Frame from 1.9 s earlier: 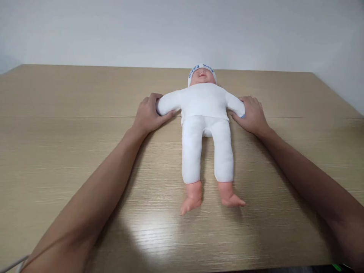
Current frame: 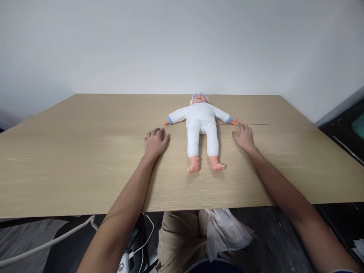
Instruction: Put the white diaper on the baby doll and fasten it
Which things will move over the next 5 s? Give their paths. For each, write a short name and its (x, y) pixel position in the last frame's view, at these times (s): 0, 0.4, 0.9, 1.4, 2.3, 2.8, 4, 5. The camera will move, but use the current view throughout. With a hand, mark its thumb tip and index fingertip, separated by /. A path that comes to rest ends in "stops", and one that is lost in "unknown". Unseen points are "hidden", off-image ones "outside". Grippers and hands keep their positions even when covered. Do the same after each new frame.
white diaper: (226, 231) (226, 231) (226, 231) (226, 231) (226, 231) (226, 231) (222, 237) (217, 244)
left hand: (168, 135)/(164, 131) (167, 144)/(165, 137) (157, 262)/(167, 249) (125, 243)/(117, 236) (128, 243)/(112, 241) (128, 243)/(115, 239) (222, 230)/(223, 230) (208, 247)/(208, 239)
right hand: (234, 132)/(237, 124) (232, 142)/(232, 135) (247, 225)/(241, 219) (228, 254)/(221, 249) (221, 259)/(214, 260) (221, 260)/(214, 261) unknown

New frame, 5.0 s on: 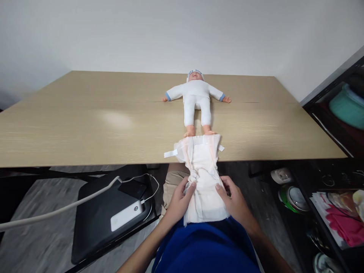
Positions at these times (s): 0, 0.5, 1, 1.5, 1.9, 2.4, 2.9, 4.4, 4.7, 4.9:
baby doll in white outfit: (196, 96) (196, 96) (196, 96) (196, 96) (196, 96) (196, 96) (194, 95) (193, 84) stops
white diaper: (203, 178) (204, 180) (205, 179) (203, 178) (197, 158) (196, 155) (194, 150) hidden (191, 115) (191, 114)
left hand: (197, 181)/(198, 182) (194, 181)/(196, 180) (195, 181)/(197, 180) (196, 184)/(197, 184) (178, 142)/(185, 134) (191, 133)/(210, 127) (204, 122)/(209, 124) (197, 86)/(200, 74) stops
right hand: (216, 185)/(215, 184) (220, 160)/(219, 149) (227, 158)/(225, 147) (187, 159)/(189, 143) (187, 159)/(188, 144) stops

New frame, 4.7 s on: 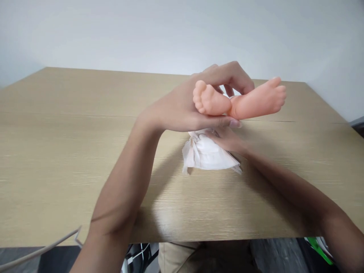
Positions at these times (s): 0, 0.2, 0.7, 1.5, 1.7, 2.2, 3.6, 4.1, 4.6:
baby doll in white outfit: (219, 104) (216, 106) (217, 110) (210, 105) (213, 107) (219, 110) (215, 119) stops
left hand: (248, 127)/(245, 97) (245, 129)/(246, 101) (243, 137)/(242, 108) (235, 128)/(234, 96) (233, 129)/(233, 100) (234, 147)/(232, 125) (185, 168)/(199, 160) (185, 167)/(200, 157) (195, 158)/(197, 157)
right hand: (209, 128)/(208, 126) (223, 144)/(216, 133) (222, 156)/(210, 146) (208, 159)/(200, 142) (207, 158)/(198, 143) (219, 151)/(214, 142) (243, 157)/(229, 157) (244, 155)/(231, 155) (234, 157)/(227, 157)

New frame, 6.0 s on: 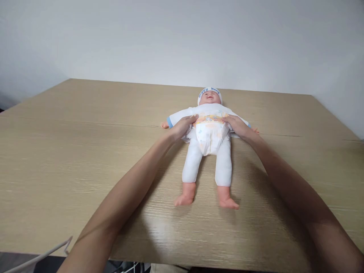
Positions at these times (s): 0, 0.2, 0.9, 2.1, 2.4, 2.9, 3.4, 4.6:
white diaper: (210, 134) (210, 141) (209, 142) (209, 146) stops
left hand: (202, 115)/(203, 123) (203, 121)/(202, 130) (200, 121)/(201, 129) (214, 130)/(215, 124) (210, 134)/(218, 131) (233, 138)/(229, 130) (232, 141)/(228, 131) (227, 135)/(225, 131)
right hand: (219, 117)/(224, 124) (220, 124)/(225, 131) (227, 132)/(230, 126) (216, 141)/(209, 123) (236, 158)/(228, 140) (238, 142)/(241, 142) (236, 143)/(242, 148) (236, 129)/(237, 136)

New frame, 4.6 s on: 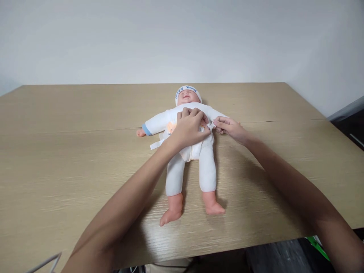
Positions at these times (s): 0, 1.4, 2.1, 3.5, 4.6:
left hand: (207, 129)/(206, 125) (207, 126)/(206, 125) (204, 121)/(205, 123) (158, 141)/(157, 137) (157, 139)/(155, 138)
right hand: (213, 121)/(217, 129) (205, 123)/(210, 130) (206, 120)/(208, 129) (217, 140)/(210, 125) (167, 124)/(161, 129)

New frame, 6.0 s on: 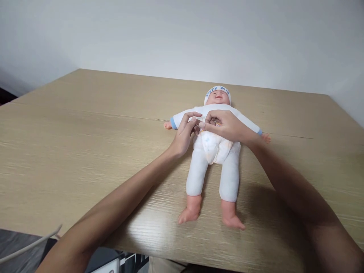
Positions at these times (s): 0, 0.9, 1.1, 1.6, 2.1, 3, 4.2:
left hand: (199, 117)/(200, 118) (204, 123)/(199, 128) (201, 126)/(197, 119) (200, 138)/(211, 128) (207, 151)/(217, 136) (209, 162)/(204, 161) (210, 160)/(207, 160)
right hand: (199, 124)/(209, 130) (210, 125)/(217, 127) (210, 126)/(216, 127) (212, 126)/(219, 125) (220, 159)/(225, 165) (224, 168)/(221, 161) (222, 167)/(220, 160)

